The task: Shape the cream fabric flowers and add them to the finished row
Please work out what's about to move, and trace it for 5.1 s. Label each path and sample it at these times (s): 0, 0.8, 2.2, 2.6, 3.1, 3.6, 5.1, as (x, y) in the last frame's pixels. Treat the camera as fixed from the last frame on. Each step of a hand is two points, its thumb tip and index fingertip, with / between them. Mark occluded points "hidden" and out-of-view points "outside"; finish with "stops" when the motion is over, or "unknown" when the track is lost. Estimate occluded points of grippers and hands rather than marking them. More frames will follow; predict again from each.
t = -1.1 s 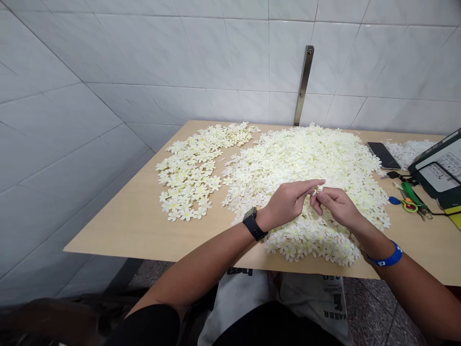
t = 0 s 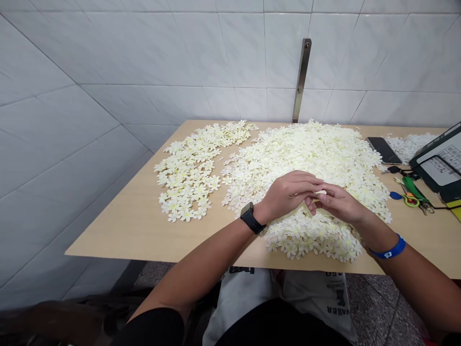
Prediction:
cream fabric flower: (321, 193) (320, 182) (316, 187) (316, 188) (317, 185) (316, 187) (308, 183)
left hand: (316, 193)/(323, 193) (306, 174)/(305, 173) (314, 185)/(315, 190) (313, 186)/(314, 191) (315, 188)/(317, 187) (311, 185)/(314, 189) (309, 183)/(314, 178)
right hand: (319, 197)/(306, 198) (316, 188)/(309, 175) (310, 196)/(305, 183) (312, 196)/(304, 184) (312, 194)/(305, 183) (310, 196)/(305, 183) (318, 179)/(316, 184)

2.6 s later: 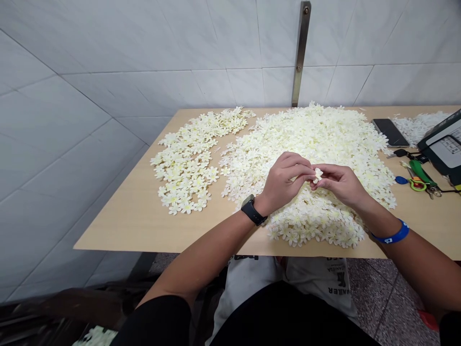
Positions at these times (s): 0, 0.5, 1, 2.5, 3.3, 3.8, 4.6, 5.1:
cream fabric flower: (318, 175) (319, 172) (317, 174) (309, 170) (317, 168) (314, 170) (313, 173) (337, 169)
left hand: (315, 173)/(316, 179) (317, 175)/(319, 174) (312, 172)/(316, 177) (311, 171)/(315, 165) (309, 165)/(309, 166) (314, 172)/(317, 173) (310, 172)/(313, 175) (302, 161)/(301, 163)
right hand: (313, 184)/(305, 171) (313, 181)/(306, 170) (312, 184)/(306, 170) (319, 166)/(318, 171) (321, 167)/(319, 167) (313, 171)/(317, 175) (312, 174)/(315, 176) (319, 165)/(322, 171)

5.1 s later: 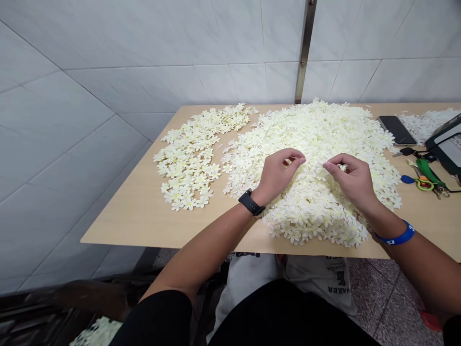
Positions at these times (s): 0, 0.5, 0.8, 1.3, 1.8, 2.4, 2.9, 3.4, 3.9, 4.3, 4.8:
cream fabric flower: (341, 167) (329, 163) (318, 169) (319, 171) (316, 177) (314, 180) (317, 176) (315, 171) stops
left hand: (306, 159)/(305, 161) (321, 171)/(326, 167) (324, 171)/(318, 169) (324, 174)/(312, 189) (319, 180)/(312, 194) (322, 184)/(311, 199) (325, 181)/(319, 196) (327, 178)/(320, 183) (319, 165)/(326, 167) (322, 173)/(317, 174) (320, 170)/(317, 169)
right hand: (323, 163)/(326, 169) (326, 167)/(321, 145) (323, 172)/(310, 158) (322, 171)/(330, 184) (321, 178)/(321, 188) (316, 181)/(320, 191) (319, 174)/(317, 179) (317, 172)/(317, 169) (319, 170)/(314, 165) (316, 175)/(315, 173) (315, 174)/(318, 172)

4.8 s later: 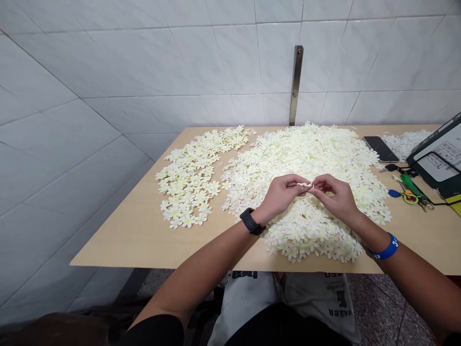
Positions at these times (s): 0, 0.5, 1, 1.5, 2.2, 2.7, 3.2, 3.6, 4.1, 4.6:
cream fabric flower: (306, 185) (308, 183) (310, 190) (313, 187) (314, 190) (311, 190) (319, 188) (313, 182) (310, 184) (307, 185)
left hand: (312, 186)/(310, 185) (312, 181)/(314, 182) (314, 195)/(312, 192) (312, 189)/(314, 185) (315, 185)/(300, 199) (314, 185)/(301, 200) (320, 183)/(307, 200) (307, 173)/(307, 189) (310, 182)/(311, 182) (304, 180)/(307, 184)
right hand: (308, 189)/(311, 188) (309, 188)/(312, 190) (312, 190)/(311, 196) (315, 188)/(316, 193) (313, 187)/(322, 204) (311, 187)/(321, 203) (317, 181)/(324, 200) (318, 178)/(319, 196) (309, 183)/(311, 186) (308, 188)/(309, 185)

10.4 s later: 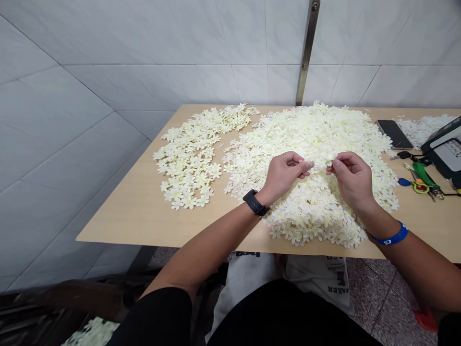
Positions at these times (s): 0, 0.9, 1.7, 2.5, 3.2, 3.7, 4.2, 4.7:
left hand: (318, 163)/(304, 167) (319, 161)/(307, 164) (314, 163)/(311, 167) (309, 161)/(313, 159) (311, 161)/(315, 158) (298, 158)/(296, 157) (294, 151)/(298, 144) (292, 157)/(302, 147)
right hand: (332, 161)/(333, 161) (331, 159)/(334, 160) (329, 162)/(331, 162) (326, 163)/(329, 165) (319, 168)/(323, 170) (325, 164)/(329, 165) stops

